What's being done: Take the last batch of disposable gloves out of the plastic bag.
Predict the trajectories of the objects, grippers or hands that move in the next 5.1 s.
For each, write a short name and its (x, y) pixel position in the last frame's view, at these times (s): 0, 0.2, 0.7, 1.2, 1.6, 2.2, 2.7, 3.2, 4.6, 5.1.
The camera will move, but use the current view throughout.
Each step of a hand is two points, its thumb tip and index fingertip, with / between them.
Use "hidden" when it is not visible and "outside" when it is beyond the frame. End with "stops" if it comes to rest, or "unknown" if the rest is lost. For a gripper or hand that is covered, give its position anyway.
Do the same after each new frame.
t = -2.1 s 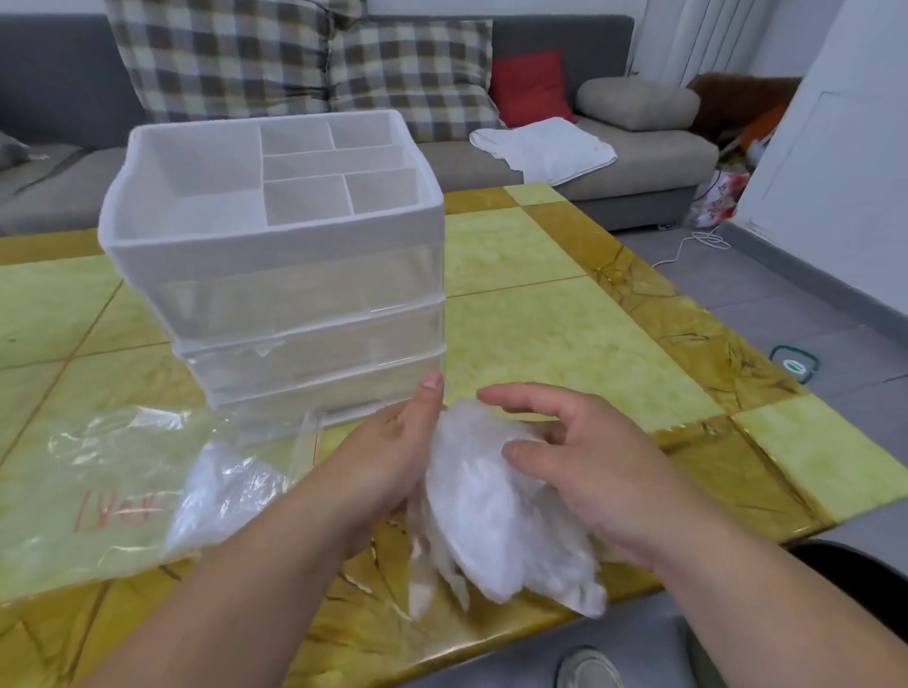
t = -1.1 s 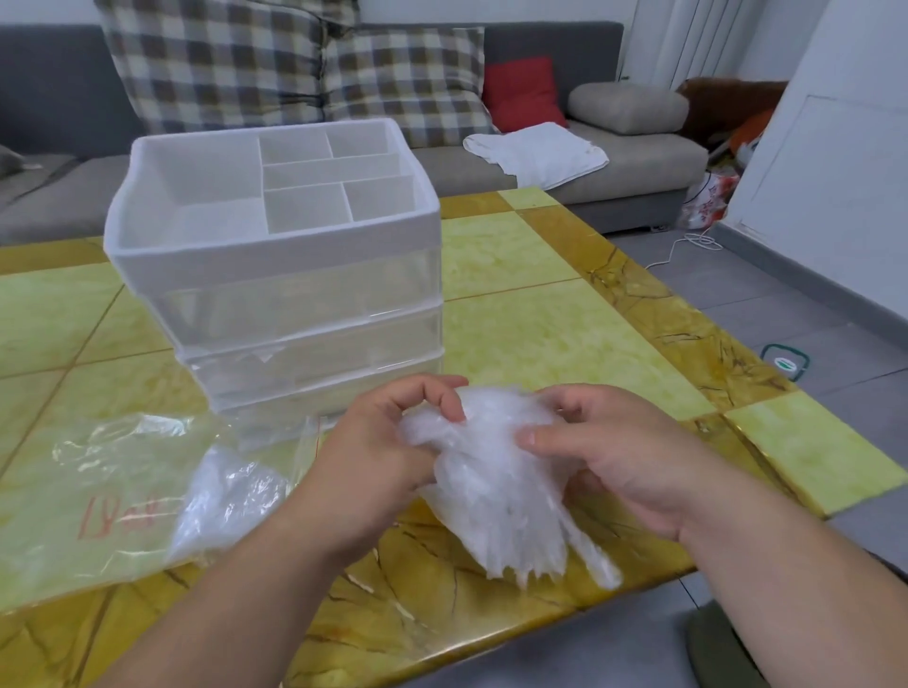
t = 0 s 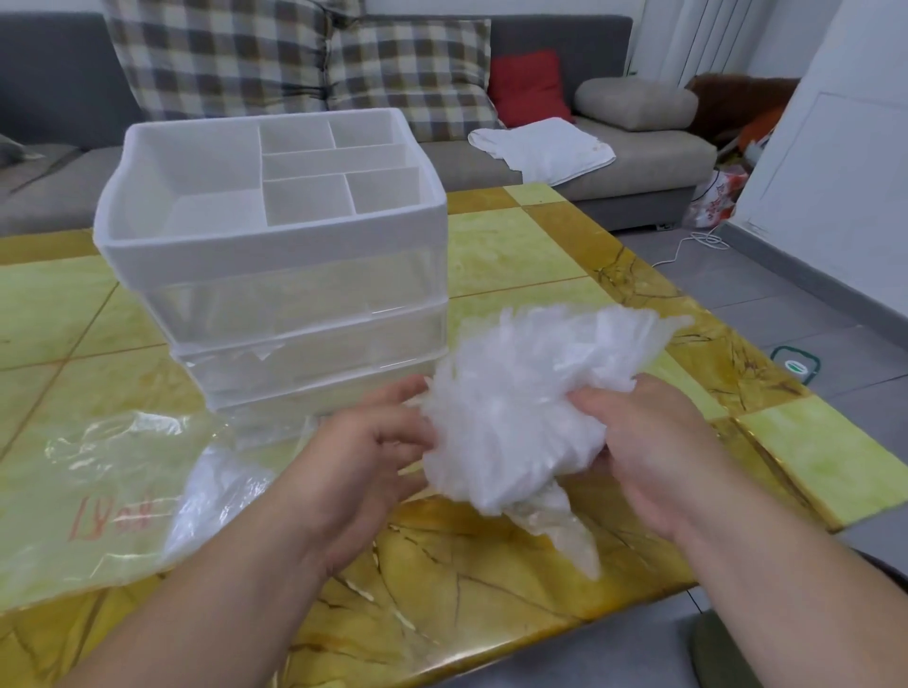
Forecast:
crumpled bundle of clear disposable gloves: (528, 409) (507, 424) (500, 436) (482, 439) (529, 449) (516, 450) (541, 449) (533, 469) (543, 445) (566, 456)
left hand: (439, 445)/(456, 387) (517, 426)/(470, 378) (479, 482)/(478, 452) (466, 442)/(456, 408) (530, 400)/(472, 377) (493, 401)/(449, 384) (550, 475)/(515, 432) (501, 430)/(501, 403) (440, 442)/(462, 438) (493, 439)/(498, 474)
right hand: (558, 390)/(547, 372) (537, 385)/(521, 381) (601, 361)/(592, 363) (523, 370)/(510, 385) (527, 402)/(529, 393) (544, 435)/(550, 404) (567, 346)/(625, 301) (549, 457)/(522, 414) (549, 485)/(538, 441) (526, 373)/(525, 389)

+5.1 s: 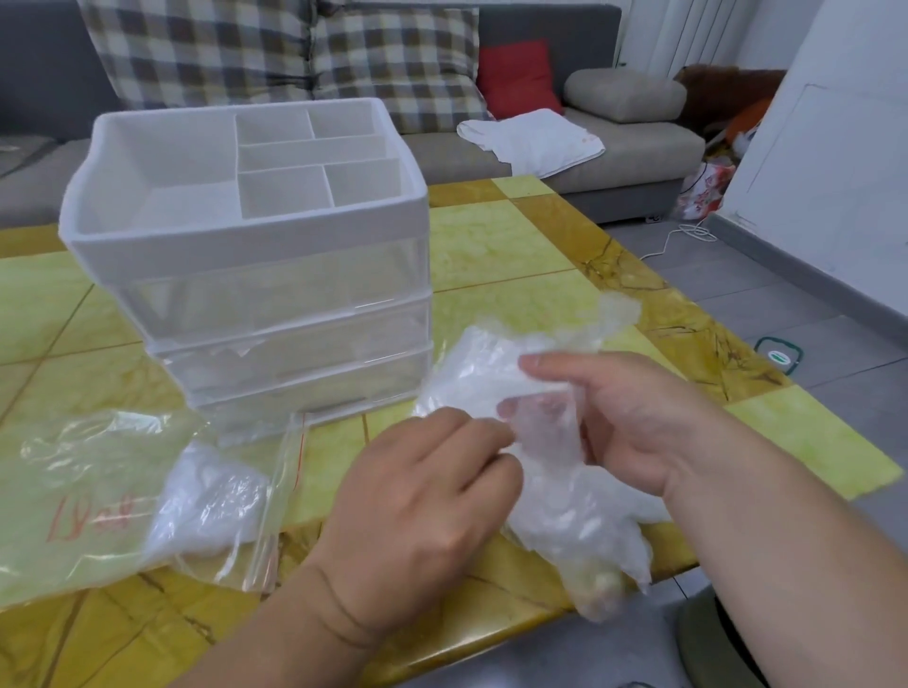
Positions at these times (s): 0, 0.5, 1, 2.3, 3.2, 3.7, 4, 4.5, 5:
thin stack of clear disposable gloves: (532, 390) (510, 420) (440, 476) (448, 546) (424, 536) (459, 556) (460, 551) (450, 531) (498, 426)
left hand: (475, 433)/(480, 468) (477, 358)/(449, 378) (393, 351)/(427, 376) (470, 444)/(483, 472) (457, 431)/(464, 458) (469, 466)/(486, 474) (464, 459)/(471, 476) (445, 429)/(462, 450) (455, 387)/(468, 401)
right hand: (509, 367)/(508, 383) (530, 356)/(506, 341) (545, 335)/(541, 305) (564, 356)/(557, 341) (541, 345)/(559, 353) (511, 364)/(526, 335) (534, 357)/(516, 337) (547, 380)/(540, 382) (566, 329)/(550, 329)

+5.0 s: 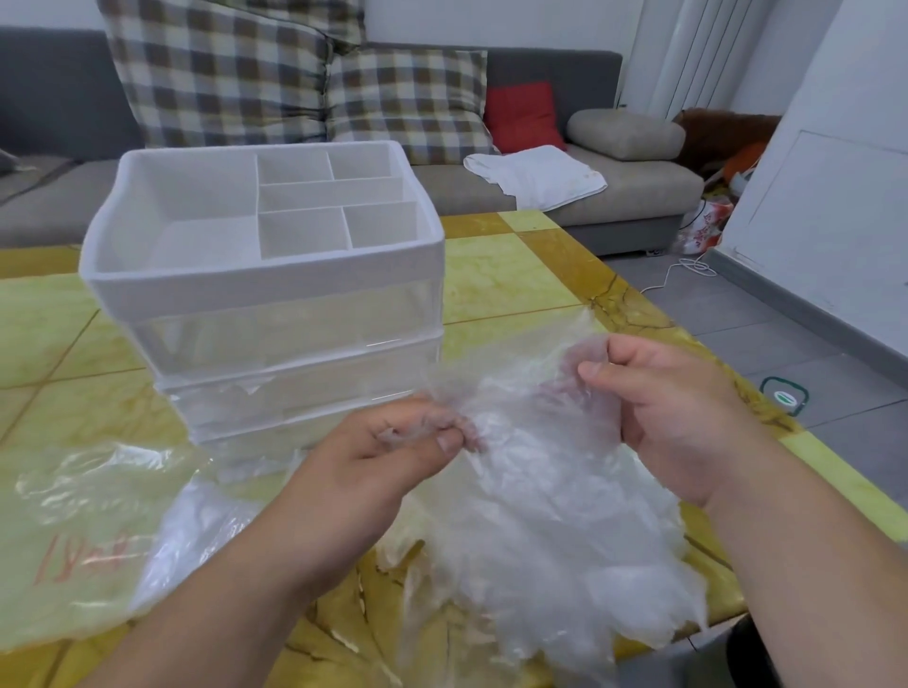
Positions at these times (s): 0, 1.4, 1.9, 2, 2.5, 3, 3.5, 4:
thin stack of clear disposable gloves: (511, 475) (502, 473) (491, 491) (490, 495) (507, 475) (522, 463) (532, 413) (551, 390)
left hand: (470, 436)/(482, 449) (466, 407)/(476, 404) (446, 416)/(462, 427) (443, 419)/(459, 430) (437, 416)/(428, 381) (442, 469)/(451, 421) (388, 385)/(386, 389) (422, 454)/(403, 380)
right hand: (579, 374)/(563, 374) (534, 362)/(527, 375) (532, 356)/(500, 393) (554, 321)/(510, 398) (559, 388)/(526, 387) (577, 368)/(547, 368) (603, 346)/(579, 342) (600, 342)/(582, 341)

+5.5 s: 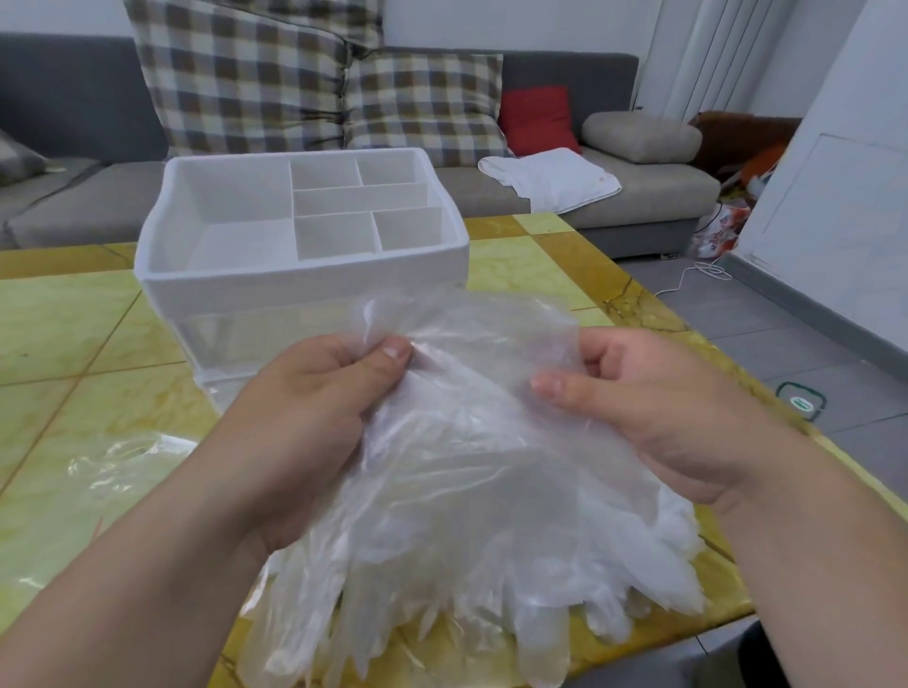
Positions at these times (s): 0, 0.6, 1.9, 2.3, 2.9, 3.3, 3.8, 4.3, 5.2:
thin stack of clear disposable gloves: (461, 461) (456, 520) (475, 545) (494, 503) (518, 451) (519, 463) (509, 469) (513, 467) (479, 480)
left hand: (398, 341)/(433, 387) (411, 443)/(424, 474) (422, 487)/(452, 498) unknown
right hand: (527, 398)/(508, 377) (601, 372)/(596, 381) (584, 404)/(583, 395) (589, 386)/(594, 382) (585, 380)/(558, 361) (575, 421)/(522, 366) (565, 374)/(547, 390) (569, 360)/(553, 375) (532, 400)/(520, 389)

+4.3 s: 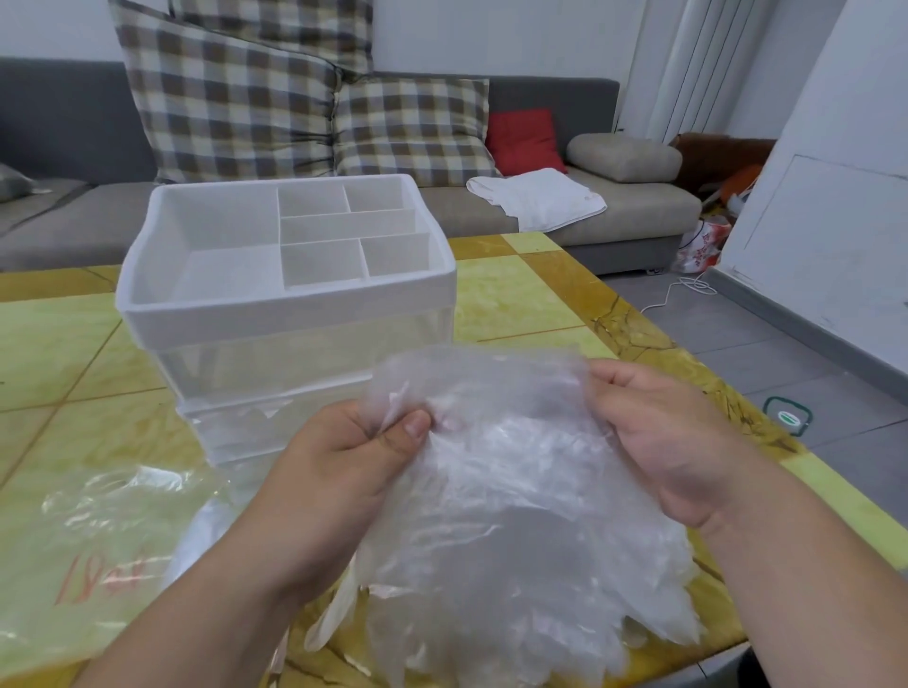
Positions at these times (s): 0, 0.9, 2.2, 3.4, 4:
thin stack of clear disposable gloves: (504, 496) (469, 511) (466, 516) (429, 482) (463, 508)
left hand: (422, 420)/(452, 430) (437, 445)/(436, 411) (464, 475)/(469, 435) (402, 413)/(411, 390) (400, 390)/(428, 409)
right hand: (558, 385)/(542, 401) (521, 427)/(510, 416) (533, 414)/(511, 408) (527, 465)/(507, 407) (520, 404)/(534, 435)

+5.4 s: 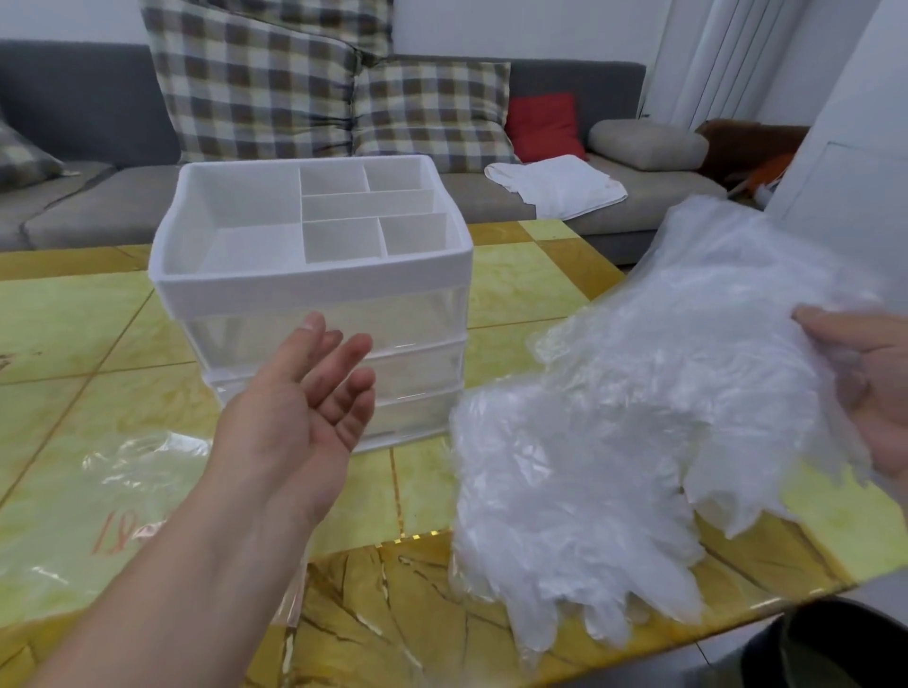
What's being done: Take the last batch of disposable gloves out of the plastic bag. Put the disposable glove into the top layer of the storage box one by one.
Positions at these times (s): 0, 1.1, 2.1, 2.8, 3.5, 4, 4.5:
thin stack of clear disposable gloves: (724, 348) (654, 351) (713, 421) (300, 329) (292, 369) (328, 385) (346, 398)
translucent plastic storage drawer: (333, 326) (336, 443) (329, 448) stops
left hand: (329, 314)/(351, 334) (308, 431)/(365, 457) (706, 271)/(671, 307) (226, 323)/(198, 358) (234, 348)/(156, 357) (230, 368)/(283, 365) (245, 359)/(320, 329)
right hand: (793, 308)/(800, 308) (712, 281)/(740, 277) (757, 272)/(745, 259) (394, 372)/(329, 363) (334, 373)/(272, 355) (372, 367)/(350, 378) (380, 387)/(375, 384)

